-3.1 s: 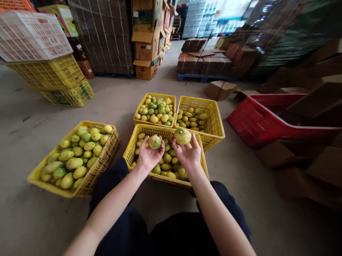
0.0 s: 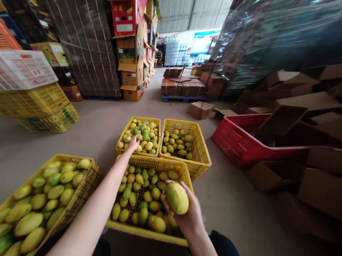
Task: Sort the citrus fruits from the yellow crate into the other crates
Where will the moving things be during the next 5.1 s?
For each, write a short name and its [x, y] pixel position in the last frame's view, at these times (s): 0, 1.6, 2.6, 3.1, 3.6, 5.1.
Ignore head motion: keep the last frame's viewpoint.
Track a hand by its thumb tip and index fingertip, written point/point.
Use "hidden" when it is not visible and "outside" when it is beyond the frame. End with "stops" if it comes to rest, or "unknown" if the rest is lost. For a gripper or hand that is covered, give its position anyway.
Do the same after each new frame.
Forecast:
oval yellow-green lemon: [177, 198] [169, 175] hidden hidden hidden hidden
large green citrus: [143, 215] [143, 215] [143, 215] [143, 215] [143, 215] [193, 216]
left hand: [142, 138]/[139, 135] [123, 205]/[124, 194] [131, 210]/[131, 204] unknown
right hand: [178, 180]/[167, 181] [175, 165]/[168, 163] [166, 187]/[162, 180] [177, 186]/[176, 183] [184, 186]/[184, 185] [199, 188]/[195, 187]

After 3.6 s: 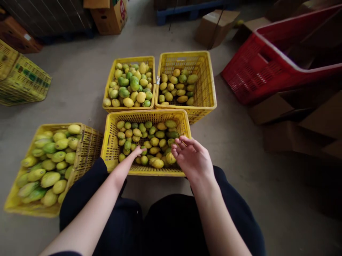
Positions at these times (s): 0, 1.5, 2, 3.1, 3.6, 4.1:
large green citrus: [144, 160] [191, 156] [187, 152] [182, 156] [180, 155] [179, 153]
left hand: [148, 147]/[148, 147] [147, 162]/[149, 155] [144, 161]/[146, 157] [138, 150]/[141, 149] [138, 154]/[142, 150] [142, 157]/[146, 151]
right hand: [184, 139]/[184, 138] [204, 140]/[199, 140] [196, 139]/[194, 138] [184, 136]/[178, 137] [187, 138]/[181, 137] [187, 137]/[185, 137]

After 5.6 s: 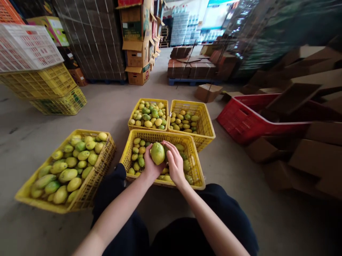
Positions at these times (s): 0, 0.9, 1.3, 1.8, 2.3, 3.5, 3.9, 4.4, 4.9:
large green citrus: [158, 153] [152, 149] [154, 156] [154, 160] [142, 146] [161, 152] [149, 150] [148, 152] [150, 156]
greenish-yellow lemon: hidden [178, 151] [177, 154] [180, 156] [172, 156] [182, 157] [176, 154] [176, 157] [174, 157]
left hand: [153, 144]/[160, 145] [149, 140]/[155, 139] [155, 143]/[161, 149] [155, 147]/[159, 156] [137, 136]/[141, 135] [157, 148]/[161, 142] [146, 138]/[154, 141] [147, 140]/[151, 143] [149, 142]/[157, 149]
right hand: [167, 151]/[162, 144] [183, 141]/[175, 141] [179, 141]/[173, 147] [180, 143]/[175, 150] [170, 143]/[166, 150] [182, 141]/[174, 149] [178, 139]/[171, 145] [172, 142]/[171, 148] [171, 144]/[170, 149]

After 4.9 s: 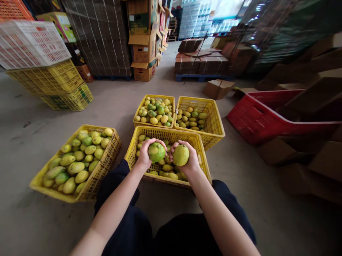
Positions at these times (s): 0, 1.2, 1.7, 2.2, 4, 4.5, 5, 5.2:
large green citrus: [156, 152] [146, 145] [147, 148] [150, 152] hidden hidden hidden hidden
greenish-yellow lemon: [181, 155] [169, 161] [173, 109] [173, 112] stops
large rough yellow lemon: hidden hidden hidden hidden hidden hidden [167, 153] [198, 159]
left hand: [155, 139]/[164, 146] [141, 138]/[145, 135] [143, 140]/[149, 139] [147, 142]/[153, 142] [145, 166]/[143, 164] [148, 151]/[149, 144] [168, 152]/[165, 151] [159, 143]/[159, 148]
right hand: [178, 141]/[177, 146] [171, 154]/[168, 155] [171, 105]/[173, 105] [171, 113]/[169, 114] [191, 162]/[191, 163] [197, 167]/[197, 165] [182, 163]/[186, 153] [196, 151]/[194, 151]

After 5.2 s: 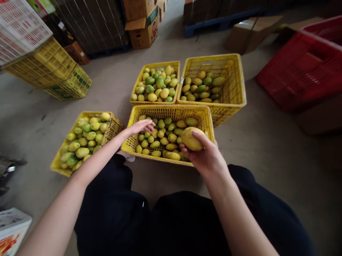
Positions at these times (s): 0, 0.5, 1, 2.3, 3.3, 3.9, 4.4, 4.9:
large rough yellow lemon: [193, 139] [222, 143] [220, 139] [187, 134] hidden [176, 135] [173, 137] [170, 133]
smooth yellow lemon: hidden hidden hidden [166, 129] [156, 136] [153, 131] [146, 132] [146, 128]
right hand: [190, 129]/[190, 129] [224, 133]/[219, 133] [221, 131]/[217, 130] [191, 125]/[189, 119] unknown

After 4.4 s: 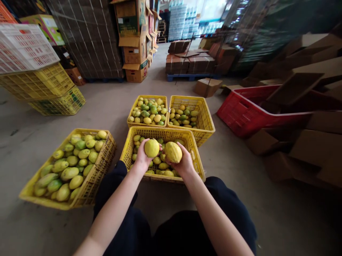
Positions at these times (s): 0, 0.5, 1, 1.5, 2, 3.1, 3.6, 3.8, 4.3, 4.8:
large rough yellow lemon: [173, 152] [170, 149] [171, 148] [172, 143] [171, 144] [170, 150] [172, 149] [169, 149] [170, 153] [167, 151]
smooth yellow lemon: [152, 148] [151, 145] [151, 141] [156, 141] [155, 141] [153, 146] [149, 142] [145, 145] [146, 144] [146, 147]
left hand: [148, 138]/[156, 141] [146, 137]/[156, 141] [152, 137]/[151, 137] [162, 148]/[154, 134] [151, 142]/[149, 137] [155, 145]/[151, 139] [144, 137]/[148, 135] [144, 137]/[149, 139] [141, 136]/[149, 140] [143, 138]/[151, 143]
right hand: [176, 141]/[170, 146] [175, 141]/[168, 144] [174, 141]/[175, 143] [164, 150]/[176, 139] [175, 146]/[177, 139] [171, 146]/[173, 146] [181, 138]/[172, 140] [178, 138]/[167, 144] [175, 139]/[163, 148] [169, 143]/[163, 146]

